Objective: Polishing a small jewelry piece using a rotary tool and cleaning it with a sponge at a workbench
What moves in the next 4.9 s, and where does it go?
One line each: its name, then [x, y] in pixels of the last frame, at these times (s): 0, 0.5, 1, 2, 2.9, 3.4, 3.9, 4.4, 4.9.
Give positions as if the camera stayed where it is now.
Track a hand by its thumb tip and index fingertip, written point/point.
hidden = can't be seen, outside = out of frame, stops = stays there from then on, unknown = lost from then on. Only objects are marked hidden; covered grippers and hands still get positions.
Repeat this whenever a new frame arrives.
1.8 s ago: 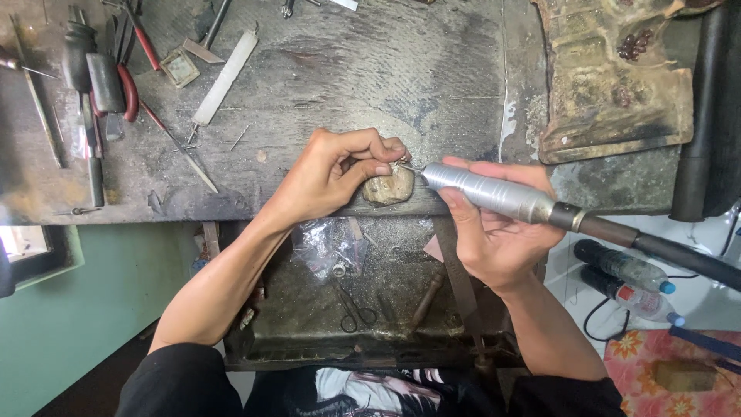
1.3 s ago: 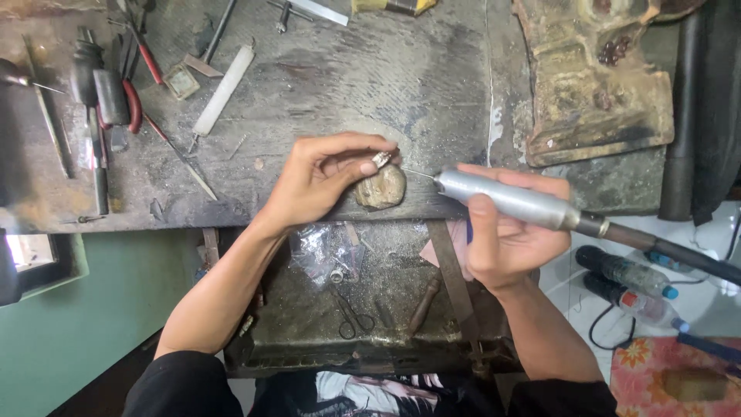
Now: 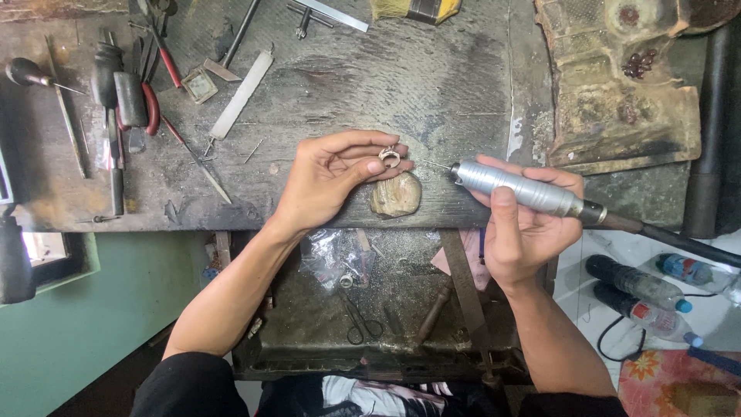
silver rotary tool handpiece: [521, 190] [520, 188] [521, 189] [515, 202] [507, 216] [500, 216] [497, 219] [527, 236] [521, 196]
small silver ring: [390, 158] [391, 165] [393, 173] [395, 177] [403, 177] [403, 177] [403, 178] [401, 178] [379, 150]
left hand: [385, 164]/[396, 141] [391, 177]/[400, 144] [395, 186]/[397, 146] [395, 186]/[398, 166] [396, 181]/[392, 182] [396, 184]/[390, 189] [397, 182]/[392, 187] [396, 182]/[394, 180] [375, 155]/[386, 129]
right hand: [500, 186]/[530, 172] [500, 184]/[528, 174] [497, 184]/[525, 172] [490, 191]/[528, 185] [466, 208]/[512, 203] [445, 206]/[484, 193] [445, 205]/[477, 194] [474, 222]/[512, 209] [487, 183]/[512, 180]

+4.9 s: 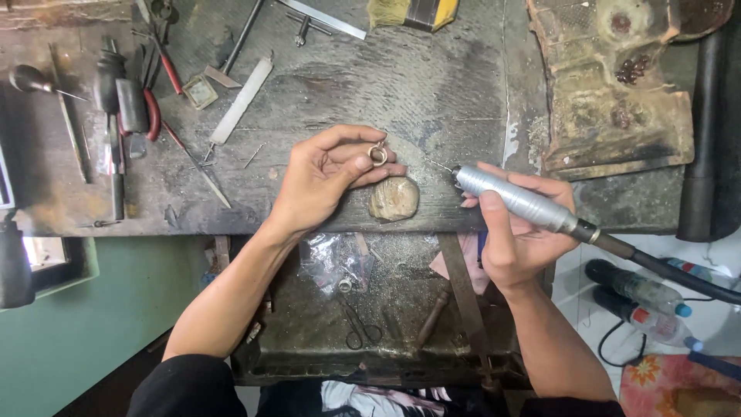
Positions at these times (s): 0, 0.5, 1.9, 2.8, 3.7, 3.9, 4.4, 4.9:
silver rotary tool handpiece: [518, 199] [517, 197] [516, 193] [555, 101] stops
small silver ring: [377, 154] [379, 158] [383, 168] [369, 193] [380, 293] [377, 293] stops
yellow-handled bristle brush: [415, 12] [415, 12] [415, 12] [415, 12] [399, 125] [440, 185] [446, 228] [447, 224]
left hand: [373, 159]/[384, 134] [373, 161]/[385, 145] [390, 186]/[385, 137] [371, 202]/[372, 189] [377, 299]/[387, 289] [375, 300]/[382, 288] [375, 295]/[383, 287] [373, 293]/[380, 285]
right hand: [483, 187]/[509, 184] [479, 189]/[504, 183] [478, 184]/[504, 177] [580, 139]/[695, 84] [431, 126]/[384, 131] [484, 168]/[430, 184] [486, 223]/[430, 212] [476, 228]/[429, 205]

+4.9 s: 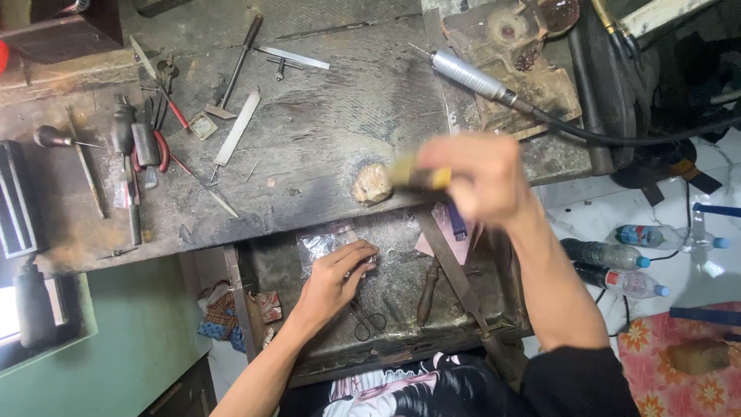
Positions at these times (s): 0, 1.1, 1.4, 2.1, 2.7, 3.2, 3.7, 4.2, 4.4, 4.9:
small silver ring: [373, 259] [359, 254] [361, 250] [357, 245] [353, 245] [356, 255] [358, 265] [332, 247] stops
yellow-handled bristle brush: [417, 174] [450, 158] [436, 124] [521, 167] [439, 180] [369, 259] [364, 150] [356, 197] [359, 198] [402, 204]
left hand: [372, 263]/[377, 255] [367, 259]/[366, 245] [365, 258]/[364, 244] [358, 254]/[359, 235] [354, 251]/[359, 238] [342, 245]/[370, 247] [365, 274]/[367, 270] [339, 253]/[324, 249] [336, 250]/[328, 239] [334, 249]/[328, 236]
right hand: [441, 184]/[402, 170] [471, 172]/[455, 155] [462, 136]/[441, 119] [538, 182]/[521, 162] [456, 201]/[432, 186] [373, 266]/[386, 260] [398, 162]/[380, 148] [389, 205]/[367, 197] [386, 222]/[361, 211] [432, 217]/[408, 209]

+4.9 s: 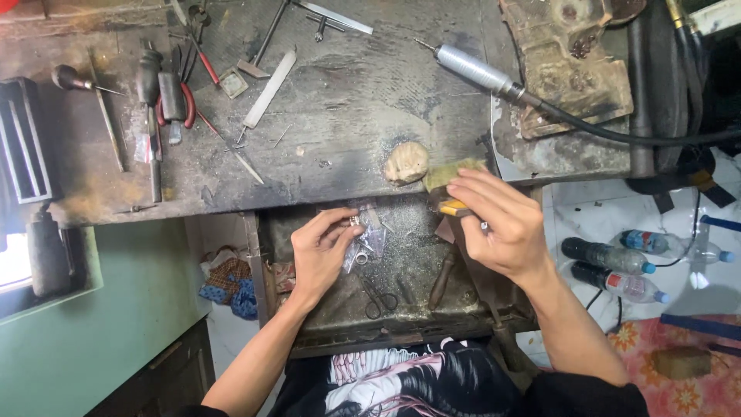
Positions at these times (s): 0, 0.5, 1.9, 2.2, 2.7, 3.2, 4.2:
small silver ring: [354, 220] [354, 220] [358, 223] [359, 223] hidden hidden [379, 216]
yellow-handled bristle brush: [450, 188] hidden [344, 166] [334, 145] [363, 218] [374, 227] [410, 210]
left hand: [361, 227]/[356, 213] [359, 226]/[356, 214] [364, 230]/[356, 216] [365, 230]/[359, 216] [365, 233]/[358, 223] [371, 239]/[366, 226] [386, 219]/[387, 214]
right hand: [472, 204]/[448, 193] [469, 122]/[470, 58] [358, 179]/[348, 186] [356, 150]/[348, 163] [390, 211]/[388, 222] [404, 237]/[391, 222] [435, 229]/[433, 214]

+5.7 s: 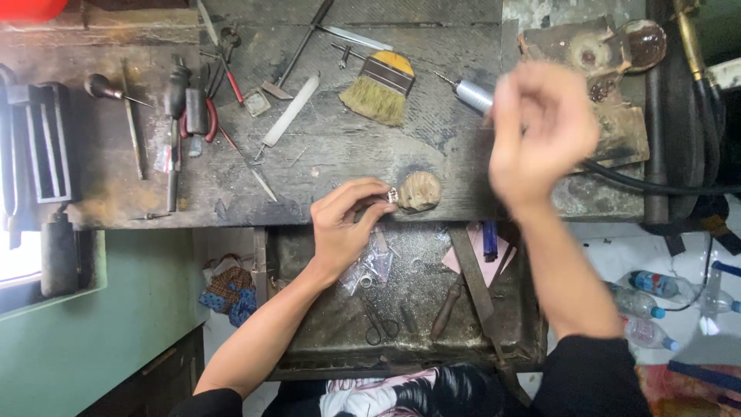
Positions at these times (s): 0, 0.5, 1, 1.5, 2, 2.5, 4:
small silver ring: [393, 196] [395, 195] [393, 191] [390, 189] [390, 188] [387, 192] [411, 214]
left hand: [395, 199]/[387, 190] [395, 199]/[393, 190] [392, 194]/[390, 186] [391, 193]/[388, 184] [391, 192]/[389, 183] [387, 201]/[380, 185] [413, 221]/[411, 221]

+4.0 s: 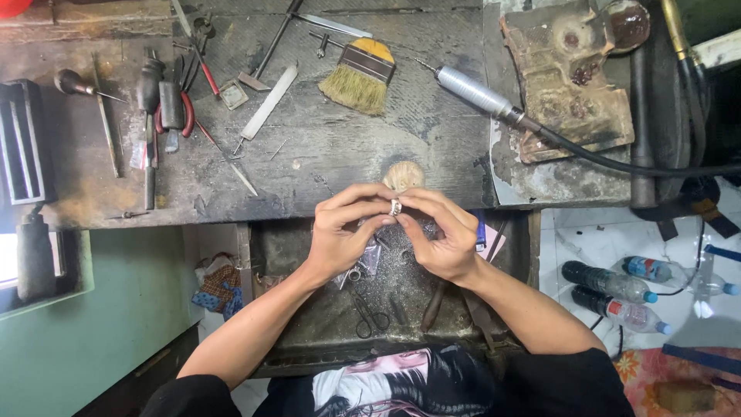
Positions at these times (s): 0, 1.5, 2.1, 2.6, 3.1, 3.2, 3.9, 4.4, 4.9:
silver rotary tool handpiece: [477, 93] [564, 222] [505, 178] [500, 193] [494, 198] [492, 199] stops
small silver ring: [395, 207] [395, 171] [414, 159] stops
left hand: [397, 214]/[395, 214] [394, 183]/[390, 165] [408, 158]/[419, 151] [405, 165]/[412, 161] [406, 167]/[406, 165] stops
right hand: [397, 211]/[400, 201] [550, 217]/[608, 223] [489, 171]/[533, 157] [472, 186]/[523, 174] [471, 188]/[532, 186] [469, 188]/[531, 187] [466, 186]/[524, 186] [469, 192]/[520, 194] [456, 181]/[483, 170]

